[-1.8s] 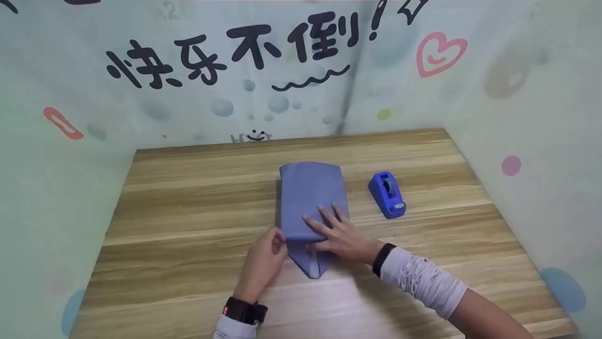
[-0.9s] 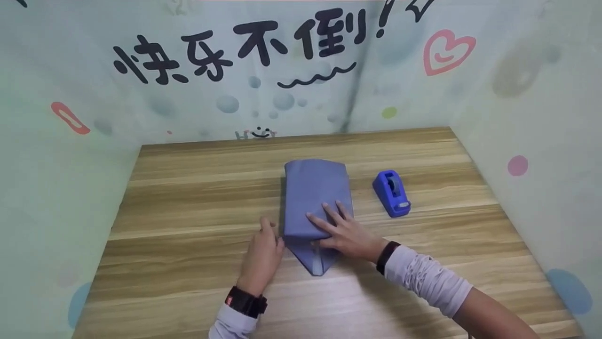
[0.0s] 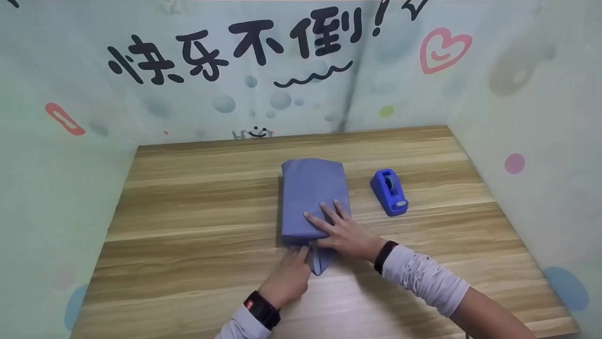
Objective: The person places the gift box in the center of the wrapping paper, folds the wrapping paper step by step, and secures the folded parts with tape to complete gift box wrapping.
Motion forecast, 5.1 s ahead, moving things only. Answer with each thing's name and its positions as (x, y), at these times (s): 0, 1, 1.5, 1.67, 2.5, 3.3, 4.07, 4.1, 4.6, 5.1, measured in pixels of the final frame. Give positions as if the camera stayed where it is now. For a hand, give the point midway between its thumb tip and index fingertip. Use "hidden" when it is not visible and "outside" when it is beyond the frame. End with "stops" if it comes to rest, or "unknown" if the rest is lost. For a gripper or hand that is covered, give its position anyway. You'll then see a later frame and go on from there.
left hand: (306, 258) (312, 273) (299, 253) (300, 254) (301, 249) (301, 240) (299, 222) (298, 222) (308, 227) (310, 228)
right hand: (317, 236) (317, 236) (319, 237) (319, 236) (318, 238) (314, 232) (311, 223) (311, 223) (316, 230) (343, 202)

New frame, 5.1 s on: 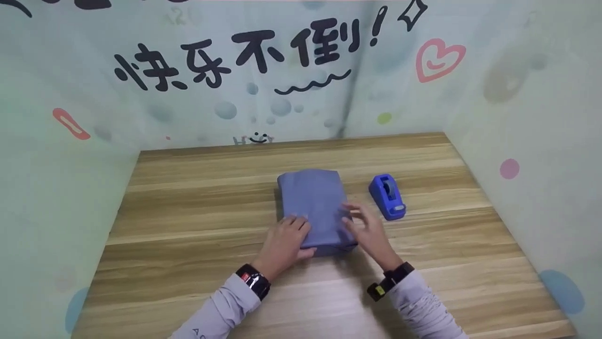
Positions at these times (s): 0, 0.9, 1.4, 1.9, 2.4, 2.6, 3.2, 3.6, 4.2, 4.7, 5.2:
right hand: (342, 205) (392, 201) (399, 194) (405, 193) (404, 203) (402, 205) (403, 205) (402, 205) (404, 204) (392, 210) (340, 240)

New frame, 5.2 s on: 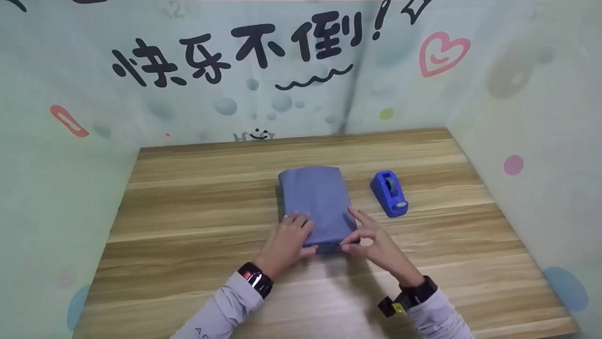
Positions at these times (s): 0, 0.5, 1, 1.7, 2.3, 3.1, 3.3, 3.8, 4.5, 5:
gift box in blue wrapping paper: (317, 208) (316, 208) (316, 208) (316, 208) (317, 210) (323, 220) (323, 225) (321, 224) (324, 227) (324, 230)
left hand: (313, 229) (313, 229) (313, 230) (314, 229) (302, 213) (289, 212) (292, 215) (295, 206) (296, 207) (291, 204)
right hand: (342, 238) (327, 238) (325, 234) (331, 219) (347, 212) (356, 223) (356, 217) (350, 205) (360, 203) (362, 204)

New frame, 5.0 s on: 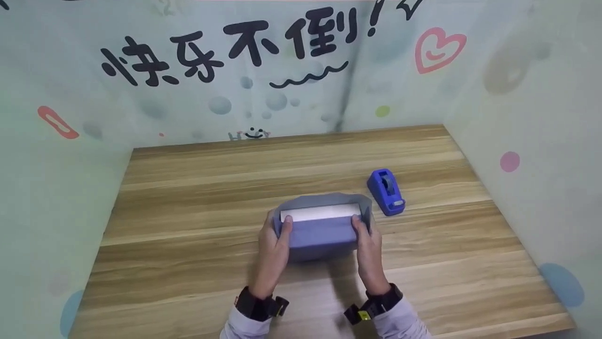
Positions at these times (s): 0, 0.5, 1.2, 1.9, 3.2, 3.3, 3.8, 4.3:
right hand: (359, 203) (360, 195) (356, 189) (376, 178) (346, 199) (344, 197) (346, 196) (343, 190)

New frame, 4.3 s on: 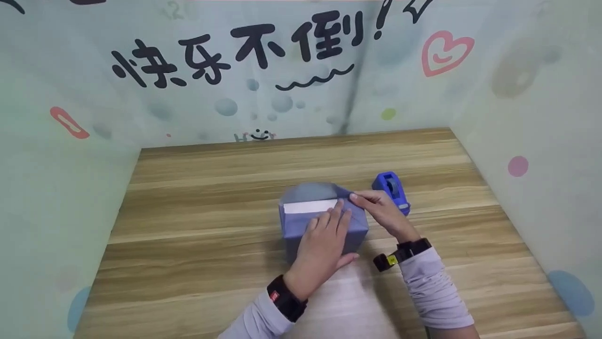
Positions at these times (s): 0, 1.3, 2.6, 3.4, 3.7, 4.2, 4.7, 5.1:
left hand: (353, 228) (347, 220) (287, 220) (302, 208) (292, 211) (296, 208) (302, 202) (300, 190)
right hand: (347, 192) (350, 207) (348, 213) stops

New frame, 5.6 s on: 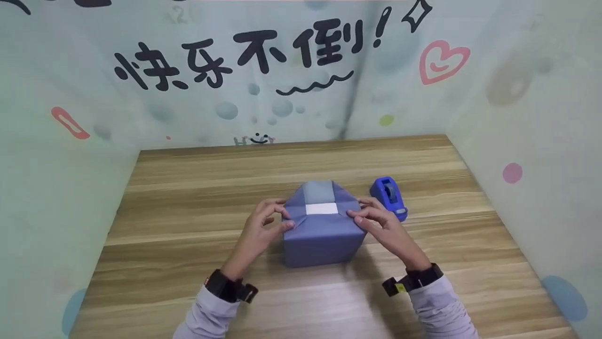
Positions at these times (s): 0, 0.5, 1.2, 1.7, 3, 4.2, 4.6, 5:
left hand: (290, 214) (300, 211) (298, 204) (299, 205) (301, 226) stops
right hand: (351, 211) (348, 210) (341, 200) (342, 202) (340, 224) (357, 226) (384, 206) (396, 202)

